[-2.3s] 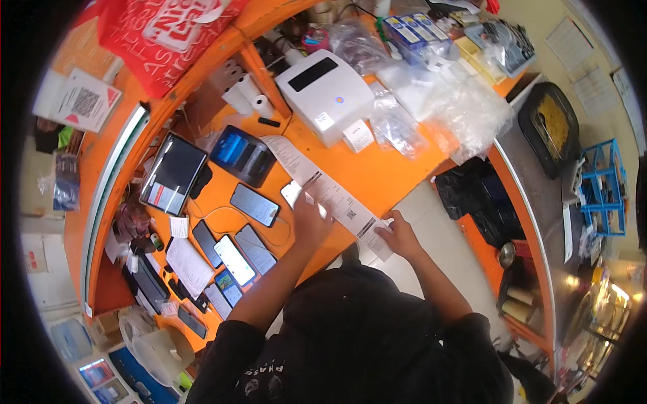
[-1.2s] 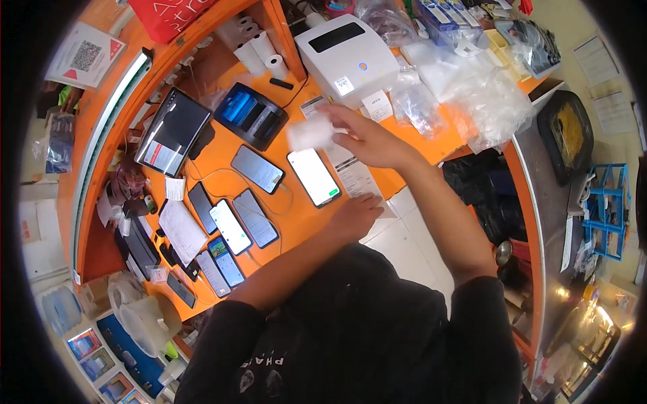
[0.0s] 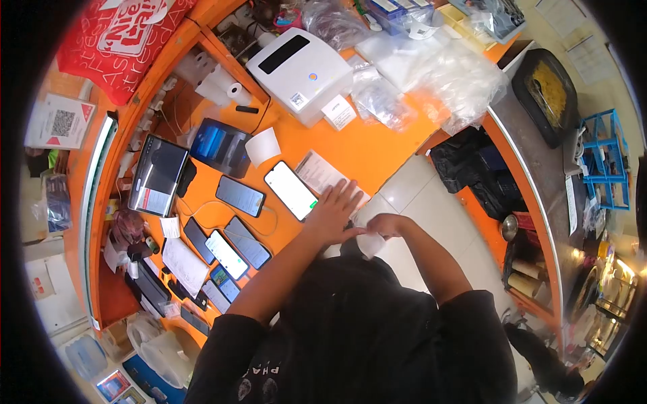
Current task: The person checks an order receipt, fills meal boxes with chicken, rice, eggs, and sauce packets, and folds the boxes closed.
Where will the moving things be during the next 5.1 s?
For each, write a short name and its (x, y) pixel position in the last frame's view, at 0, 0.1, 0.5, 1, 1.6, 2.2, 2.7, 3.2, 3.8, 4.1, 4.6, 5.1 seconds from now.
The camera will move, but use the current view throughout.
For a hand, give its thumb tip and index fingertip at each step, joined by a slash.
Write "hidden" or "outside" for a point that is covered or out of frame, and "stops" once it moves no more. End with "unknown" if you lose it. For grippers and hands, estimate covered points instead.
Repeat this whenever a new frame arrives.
short order receipt with QR code: (370, 243) (381, 244) (410, 228) (400, 304) (469, 334) (552, 374) (589, 358) hidden hidden hidden hidden hidden
torn printed receipt section: (321, 174) (315, 167) (300, 148) stops
left hand: (363, 229)/(358, 190) (359, 214)/(349, 176) (354, 223)/(349, 193) (387, 312)/(391, 305) (453, 338)/(457, 328) (440, 283)/(438, 276) (543, 285)/(539, 282) (516, 286)/(510, 285) (531, 311)/(526, 310) (525, 313)/(520, 312) (501, 326)/(498, 323) (483, 307)/(474, 313)
right hand: (363, 233)/(365, 236) (375, 239)/(382, 238) (422, 223)/(413, 220) (410, 305)/(441, 285) (474, 340)/(492, 327) (545, 378)/(557, 374) (582, 363)/(592, 360) unknown

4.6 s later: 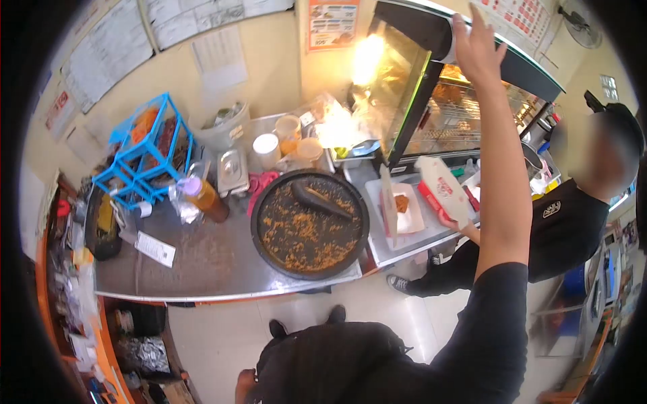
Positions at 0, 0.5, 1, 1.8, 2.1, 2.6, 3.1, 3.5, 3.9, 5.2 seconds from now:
long order receipt: (155, 249) (155, 249) (155, 249) (149, 252) (144, 270) (141, 272) (135, 272) stops
red and white meal box with chicken and rice: (443, 197) (443, 197) (443, 197) (443, 197) (443, 197) (147, 262) (140, 268) (163, 269) (154, 246) (154, 244)
left hand: (258, 375)/(255, 374) (230, 374)/(235, 382) outside (141, 356)/(144, 357) (121, 288)/(121, 281) (134, 271)/(132, 257) (129, 272)/(129, 252) (133, 271)/(132, 253) stops
right hand: (456, 20)/(473, 7) (241, 311)/(243, 307) (145, 299)/(144, 288) (133, 241)/(137, 230) (134, 252)/(141, 245) (143, 249)/(147, 247) (138, 296)/(139, 288) (169, 279)/(177, 283) (163, 233)/(169, 234) (194, 324)/(202, 332)

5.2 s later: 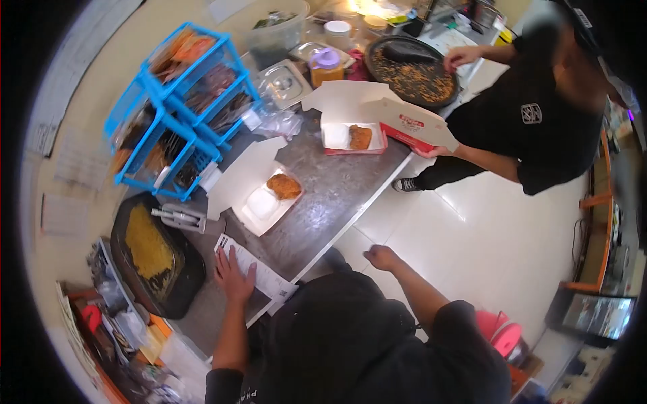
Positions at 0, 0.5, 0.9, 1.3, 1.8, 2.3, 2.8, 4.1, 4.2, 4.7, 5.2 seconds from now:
second red and white meal box with chicken and rice: (353, 132) (353, 132) (353, 132) (353, 132) (353, 132) (353, 132) (353, 132) (353, 132) (353, 132) (353, 132) (332, 132)
right hand: (363, 253)/(371, 256) (210, 257)/(197, 239) (199, 227)/(190, 203) (204, 241)/(194, 214) (324, 230)/(328, 225) (350, 216)/(359, 192) (350, 218)/(359, 192) (347, 216)/(360, 189) (346, 216)/(360, 188) (346, 215)/(357, 189) (309, 160)/(316, 154)

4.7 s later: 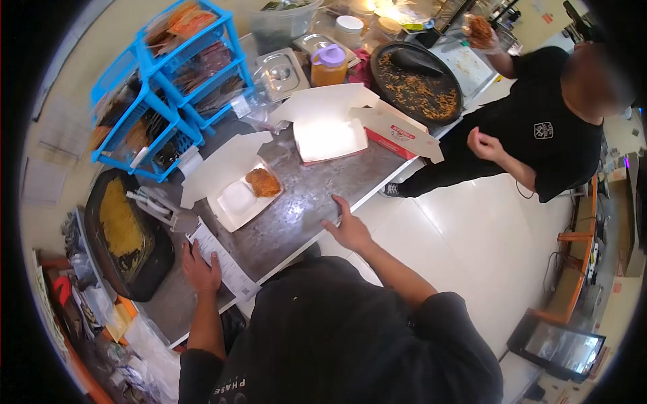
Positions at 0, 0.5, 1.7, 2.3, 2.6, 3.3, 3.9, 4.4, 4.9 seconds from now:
second red and white meal box with chicken and rice: (330, 136) (323, 134) (221, 204) stops
clear packet of orange sauce: hidden hidden hidden hidden hidden hidden hidden (137, 136) (175, 224)
clear packet of orange sauce: hidden hidden hidden hidden hidden hidden hidden (137, 138) (175, 228)
left hand: (213, 254)/(193, 240) (213, 254)/(193, 241) (228, 287)/(198, 265) (228, 289)/(198, 266) (228, 289)/(198, 265) (224, 285)/(196, 265) stops
right hand: (323, 223)/(338, 197) (293, 160)/(301, 155) (235, 293)/(224, 281) (214, 266)/(202, 261) (209, 256)/(198, 247) (233, 265)/(234, 254) (140, 139)/(145, 125) (136, 136)/(139, 134) (171, 214)/(183, 214)

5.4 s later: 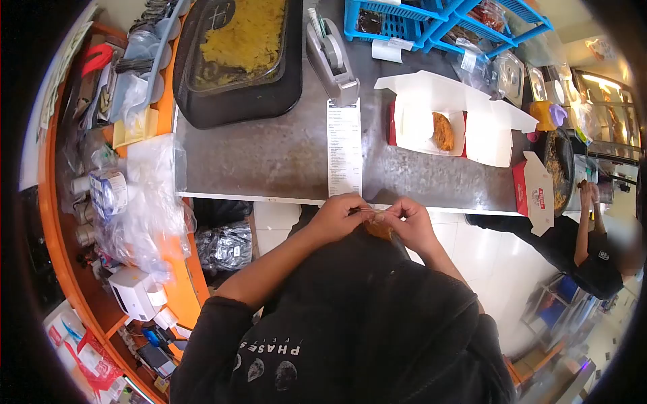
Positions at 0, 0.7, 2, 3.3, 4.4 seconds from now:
red and white meal box with chopped chicken: (534, 192) (534, 192) (534, 192) (518, 190) (517, 190)
clear packet of orange sauce: (383, 226) (387, 216) (521, 235) hidden (415, 177)
clear packet of orange sauce: (375, 225) (290, 219) hidden (297, 246) (409, 175)
left hand: (368, 214)/(369, 211) (282, 216)/(286, 218) (269, 226)/(267, 229) (295, 240)/(289, 243) (397, 176)/(394, 183)
right hand: (380, 214)/(388, 218) (392, 219)/(398, 223) (533, 229)/(534, 226) (525, 198)/(527, 197) (443, 212)/(444, 197)

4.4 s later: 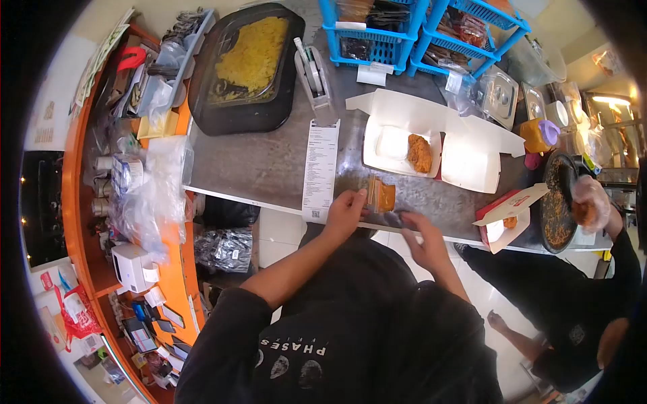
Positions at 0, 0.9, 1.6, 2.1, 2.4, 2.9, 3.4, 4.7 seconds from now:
clear packet of orange sauce: (384, 196) (384, 196) (384, 196) (384, 196) (384, 196) (382, 195) (529, 229) (517, 218)
clear packet of orange sauce: (378, 194) (372, 192) (360, 186) (360, 190) (368, 195) (364, 190) (359, 192) (430, 184)
white wrapped rice portion: (494, 231) (485, 225) (539, 231) (552, 220) (577, 221) hidden hidden hidden
left hand: (364, 193)/(365, 200) (360, 192)/(362, 197) (359, 182)/(360, 198) (356, 184)/(358, 197) (369, 189)/(365, 198) (370, 188)/(371, 194) (364, 194)/(368, 195) (281, 170)/(270, 162)
right hand: (403, 231)/(406, 216) (487, 232)/(498, 212) (549, 236)/(544, 233) (555, 232)/(550, 231) (506, 243)/(502, 242) (394, 213)/(399, 210) (526, 234)/(526, 234) (448, 179)/(447, 180)

